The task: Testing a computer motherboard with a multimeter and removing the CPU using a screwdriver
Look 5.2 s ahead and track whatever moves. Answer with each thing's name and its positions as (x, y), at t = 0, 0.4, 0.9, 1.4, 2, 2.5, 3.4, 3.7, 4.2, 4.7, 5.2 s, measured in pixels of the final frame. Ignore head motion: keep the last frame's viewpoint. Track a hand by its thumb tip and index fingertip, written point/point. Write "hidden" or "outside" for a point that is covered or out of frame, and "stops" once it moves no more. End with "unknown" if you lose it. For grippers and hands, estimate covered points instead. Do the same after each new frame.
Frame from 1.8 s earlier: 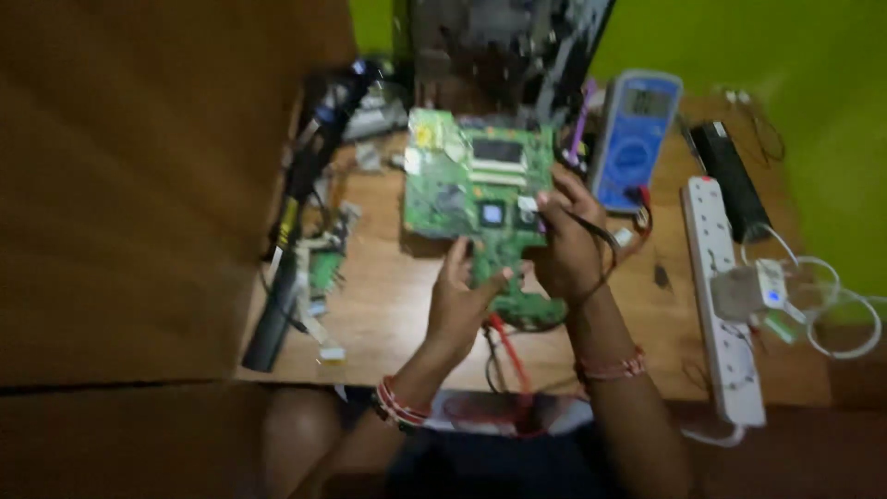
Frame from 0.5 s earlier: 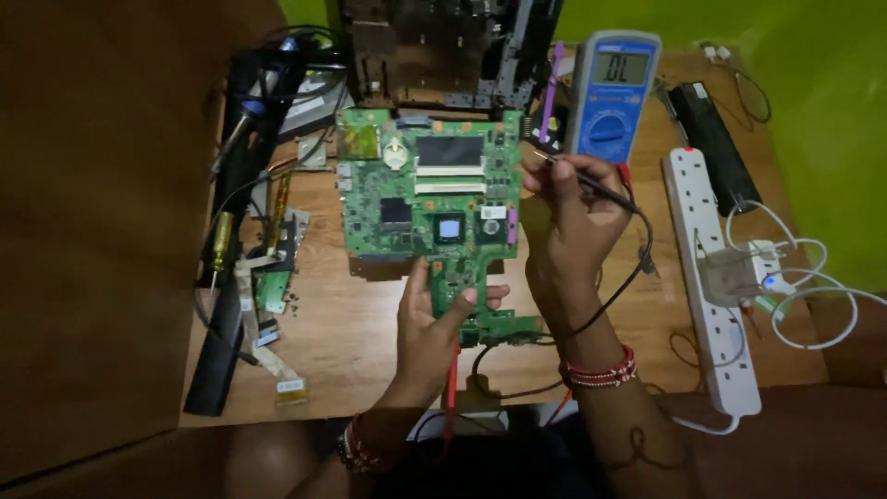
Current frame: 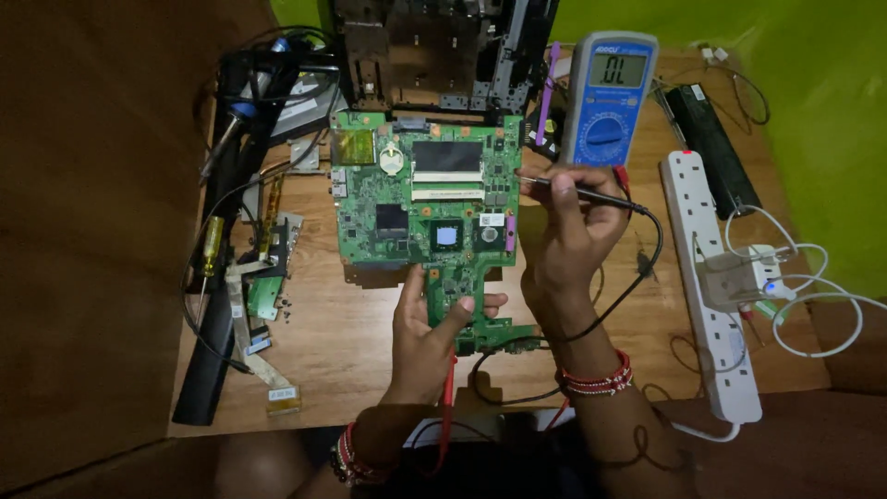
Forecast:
green laptop motherboard: (435, 216) (436, 219) (437, 222) (437, 222) (437, 224) (440, 223) (443, 227) (444, 227) (430, 223) (413, 224) (415, 222)
black multimeter probe: (582, 193) (582, 194) (580, 189) (578, 192) (577, 193) (581, 190) (588, 197) (589, 198) (574, 193) (551, 197) (549, 198)
left hand: (469, 309)/(450, 265) (467, 311)/(449, 268) (469, 311)/(452, 270) (470, 311)/(454, 271) (472, 311)/(456, 273) (474, 311)/(459, 274) (476, 315)/(463, 279) (475, 315)/(461, 279) (465, 305)/(446, 267) (452, 297)/(426, 258) (449, 295)/(418, 257)
right hand: (562, 171)/(564, 178) (565, 173)/(567, 179) (563, 168)/(568, 171) (555, 173)/(561, 176) (556, 175)/(562, 180) (552, 173)/(558, 175) (568, 173)/(577, 181) (568, 173)/(577, 181) (551, 170)/(557, 176) (528, 176)/(536, 182) (527, 177)/(535, 184)

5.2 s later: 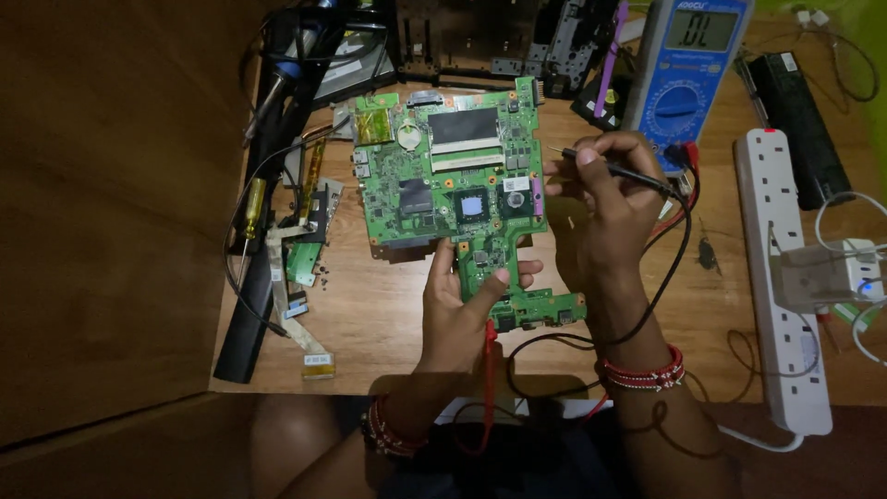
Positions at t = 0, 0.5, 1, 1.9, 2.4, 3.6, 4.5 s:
green laptop motherboard: (457, 191) (455, 192) (402, 200) (443, 197) (438, 197) (418, 198) (423, 197)
black multimeter probe: (614, 168) (615, 167) (529, 213) (528, 178) stops
black tweezers: hidden hidden (622, 184) (589, 186) (589, 188) (583, 169) (585, 187)
left hand: (488, 271)/(457, 228) (484, 273)/(450, 228) (473, 268)/(429, 234) (492, 280)/(473, 239) (488, 277)/(471, 239) (475, 268)/(444, 242) (475, 274)/(418, 250)
right hand: (587, 145)/(595, 154) (578, 147)/(589, 151) (545, 197)/(536, 194) (596, 189)/(586, 172) (600, 192)/(588, 172) (546, 176)/(556, 170) (541, 188)/(528, 188)

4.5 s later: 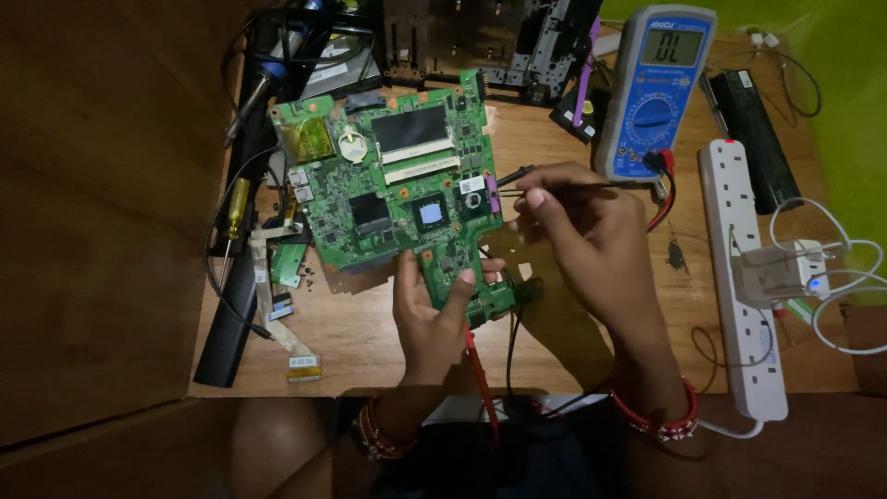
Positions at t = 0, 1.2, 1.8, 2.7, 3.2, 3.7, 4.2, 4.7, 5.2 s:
green laptop motherboard: (412, 198) (415, 199) (404, 199) (414, 202) (418, 198) (413, 205) (420, 198) (424, 199) (440, 202)
red multimeter probe: (480, 371) (491, 366) (488, 363) (489, 372) (495, 368) (489, 378) (495, 374) (501, 373) (506, 377)
black tweezers: (571, 189) (571, 195) (652, 151) (551, 210) (550, 222) (550, 222) (550, 222) (550, 222) hidden
small green and white packet: (802, 310) (802, 310) (802, 310) (802, 310) (802, 310) (802, 310) (831, 375) (752, 394) (561, 212)
left hand: (463, 273)/(405, 251) (472, 282)/(453, 249) (461, 268)/(400, 242) (475, 269)/(437, 244) (479, 270)/(444, 250) (468, 279)/(406, 248) (471, 276)/(408, 248) (471, 277)/(412, 249) (484, 291)/(437, 259)
right hand: (530, 189)/(517, 189) (530, 193)/(509, 190) (610, 154)/(606, 148) (541, 228)/(557, 226) (564, 221)/(585, 215) (875, 410)/(855, 365) (811, 414)/(818, 387) (709, 386)/(755, 380) (546, 208)/(552, 201)

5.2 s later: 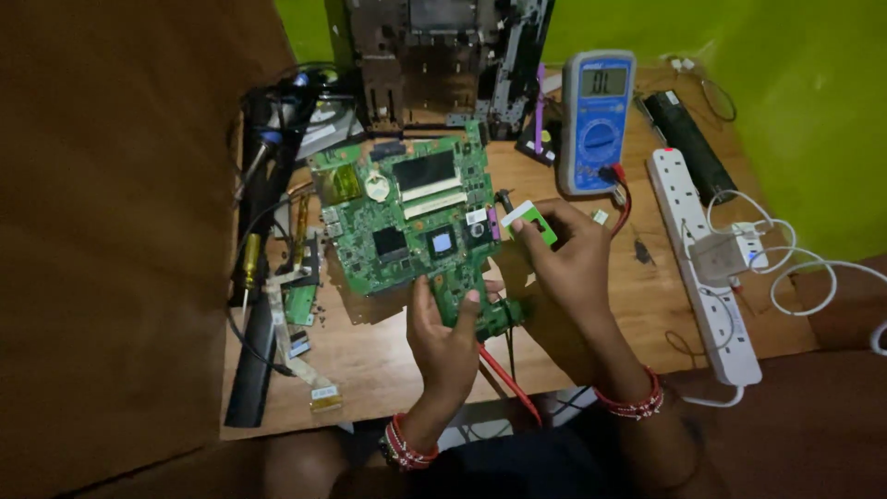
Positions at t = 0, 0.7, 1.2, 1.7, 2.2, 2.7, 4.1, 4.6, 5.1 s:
green laptop motherboard: (425, 230) (425, 232) (432, 229) (449, 229) (451, 231) (448, 231) (409, 228) (418, 229) (435, 230)
red multimeter probe: (504, 377) (507, 378) (512, 373) (525, 375) (524, 382) (523, 382) (516, 370) (513, 374) (523, 384)
small green and white packet: (529, 225) (523, 228) (524, 225) (541, 228) (544, 233) (534, 231) (680, 348) (800, 303) (786, 300)
left hand: (474, 303)/(429, 281) (471, 292)/(461, 278) (470, 294)/(461, 281) (488, 298)/(475, 260) (486, 301)/(475, 261) (486, 303)/(476, 264) (463, 289)/(436, 271) (468, 295)/(416, 270) (480, 296)/(450, 273)
right hand: (515, 221)/(519, 215) (513, 220)/(511, 218) (510, 219)/(509, 217) (520, 223)/(524, 215) (519, 225)/(519, 224) (520, 227)/(514, 228) (666, 345)/(662, 336) (782, 303)/(795, 276) (734, 276)/(734, 276)

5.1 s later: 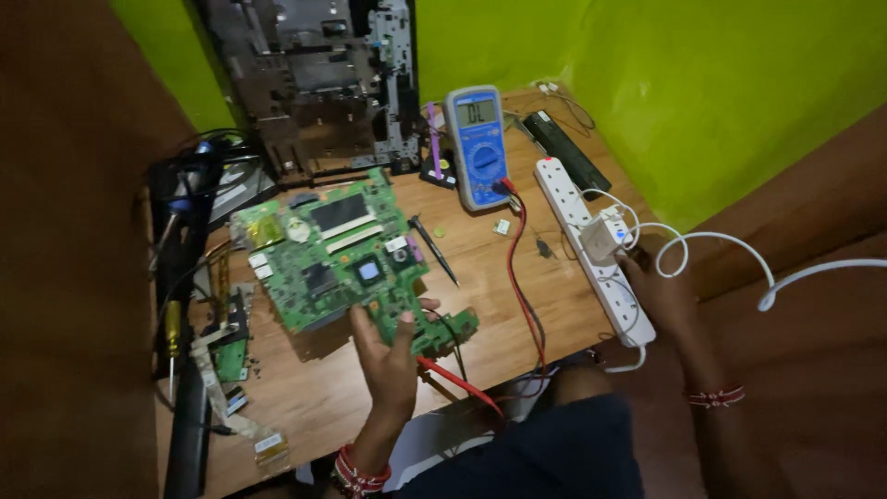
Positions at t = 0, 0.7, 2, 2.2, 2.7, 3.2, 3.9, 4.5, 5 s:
green laptop motherboard: (352, 259) (355, 264) (353, 264) (356, 265) (374, 268) (373, 271) (376, 269) (365, 270) (373, 265)
red multimeter probe: (457, 381) (457, 389) (457, 381) (459, 382) (471, 395) (467, 401) (472, 400) (466, 389) (445, 404)
small green and white packet: (655, 261) (636, 261) stops
small red screwdriver with white cap: (631, 258) (535, 281) (460, 243) (458, 247) (474, 248) (463, 256) (460, 256) (464, 256) (503, 202)
left hand: (404, 310)/(376, 296) (407, 316)/(365, 299) (405, 316)/(402, 293) (408, 317)/(404, 295) (426, 329)/(408, 289) (423, 334)/(411, 297) (423, 326)/(385, 313) (426, 326)/(378, 302) (407, 333)/(381, 299)
right hand: (620, 250)/(622, 251) (506, 279)/(513, 273) (460, 241)/(457, 245) (456, 244)/(445, 246) (459, 241)/(455, 248) (451, 254)/(444, 255) (465, 267)/(440, 263) (455, 262)/(449, 251) (495, 205)/(496, 198)

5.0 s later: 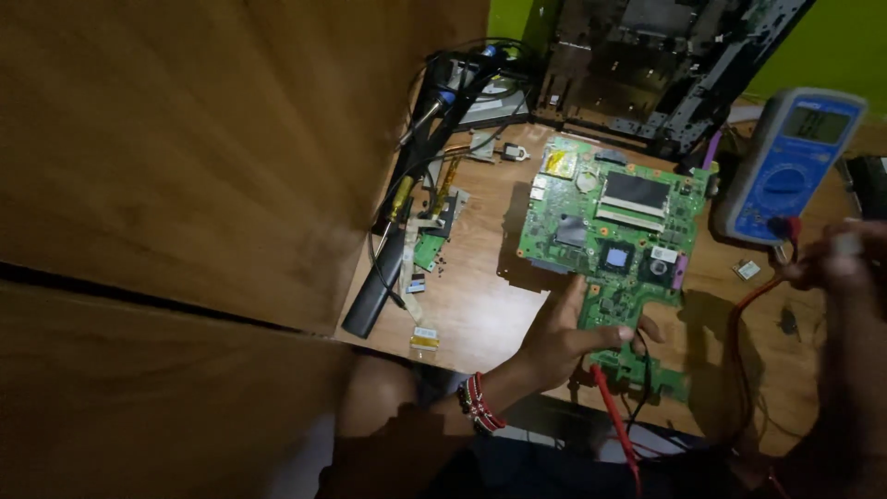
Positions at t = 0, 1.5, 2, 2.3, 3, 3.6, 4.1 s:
green laptop motherboard: (614, 238) (559, 227) (553, 227) (555, 228) stops
red multimeter probe: (614, 413) (610, 397) stops
black tweezers: (708, 259) (708, 259) (688, 256) (679, 249) (687, 259) (685, 261) (674, 262)
small red screwdriver with white cap: (832, 249) (754, 248) (718, 243) (729, 251) (763, 256) (694, 246) (677, 260)
left hand: (627, 326)/(588, 273) (593, 303)/(551, 258) (590, 302)/(566, 253) (593, 304)/(558, 258) (598, 302)/(572, 259) stops
right hand: (821, 248)/(820, 240) (731, 244)/(733, 229) (706, 253)/(701, 233) (714, 247)/(714, 232) (747, 252)/(747, 246) (696, 257)/(688, 254) (667, 272)/(661, 266)

